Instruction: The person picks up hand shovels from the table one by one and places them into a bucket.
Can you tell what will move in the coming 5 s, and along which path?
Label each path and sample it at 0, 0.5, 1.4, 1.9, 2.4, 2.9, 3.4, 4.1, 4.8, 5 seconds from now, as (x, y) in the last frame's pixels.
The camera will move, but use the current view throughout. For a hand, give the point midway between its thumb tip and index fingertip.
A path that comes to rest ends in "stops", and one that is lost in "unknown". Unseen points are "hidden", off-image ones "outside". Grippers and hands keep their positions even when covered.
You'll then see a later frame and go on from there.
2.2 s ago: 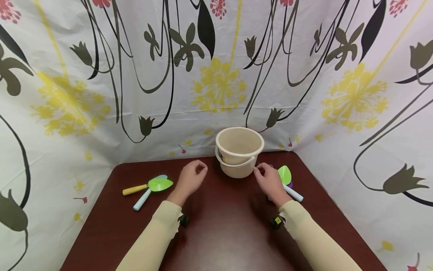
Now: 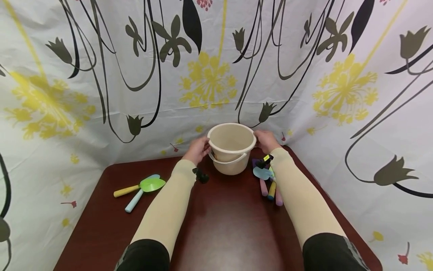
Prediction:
cream plastic bucket: (231, 148) (225, 152) (206, 169) (201, 177) stops
left hand: (214, 139) (208, 140) (184, 156) (177, 164) stops
right hand: (256, 135) (252, 140) (235, 156) (231, 162) (230, 164) (229, 164) (231, 163) (276, 171) (287, 186) (288, 186)

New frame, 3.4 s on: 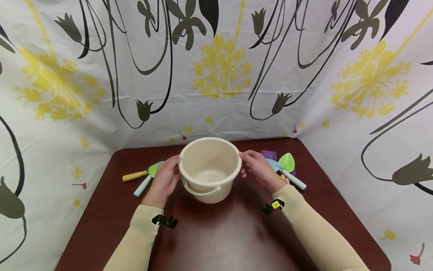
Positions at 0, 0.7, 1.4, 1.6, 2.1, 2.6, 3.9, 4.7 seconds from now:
light blue hand shovel: (283, 171) (283, 171) (281, 171) (281, 171) (282, 171) (282, 171) (280, 167) (276, 158)
right hand: (243, 156) (289, 165) (299, 180) (299, 181) (298, 181) (298, 179) (299, 173) (297, 164)

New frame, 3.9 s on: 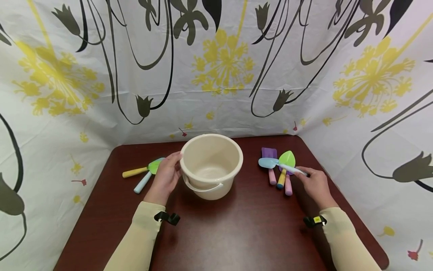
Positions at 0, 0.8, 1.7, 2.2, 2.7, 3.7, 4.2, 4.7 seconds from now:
light blue hand shovel: (281, 165) (277, 156) (275, 144) (271, 143) (264, 143) (248, 145) (240, 146) (234, 148)
right hand: (300, 170) (298, 161) (298, 150) (294, 148) (288, 147) (272, 146) (263, 146) (256, 147)

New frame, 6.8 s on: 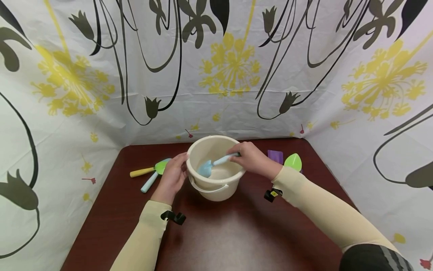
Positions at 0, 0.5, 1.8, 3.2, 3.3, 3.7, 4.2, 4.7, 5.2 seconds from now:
light blue hand shovel: (216, 163) (214, 165) (215, 170) (220, 174) stops
right hand: (231, 158) (227, 160) (223, 166) (238, 169) (237, 169) (236, 169) (235, 156) (264, 158) (278, 169)

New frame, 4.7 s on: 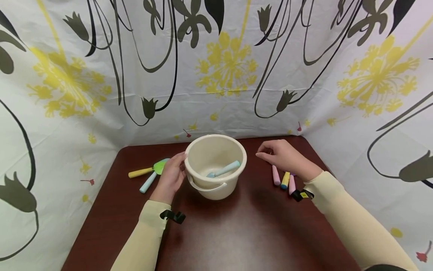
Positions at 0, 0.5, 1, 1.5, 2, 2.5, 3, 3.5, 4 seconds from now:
right hand: (261, 156) (276, 167) (280, 175) (280, 178) (278, 176) (280, 177) (285, 174) (286, 168) (287, 165)

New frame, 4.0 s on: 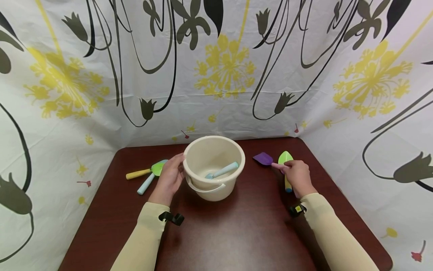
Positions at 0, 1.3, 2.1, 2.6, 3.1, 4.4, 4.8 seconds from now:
square purple shovel with pink handle: (273, 164) (273, 157) (277, 144) (271, 137) (260, 139) (240, 146) (236, 149)
right hand: (285, 166) (291, 155) (294, 142) (291, 136) (280, 137) (256, 144) (249, 147)

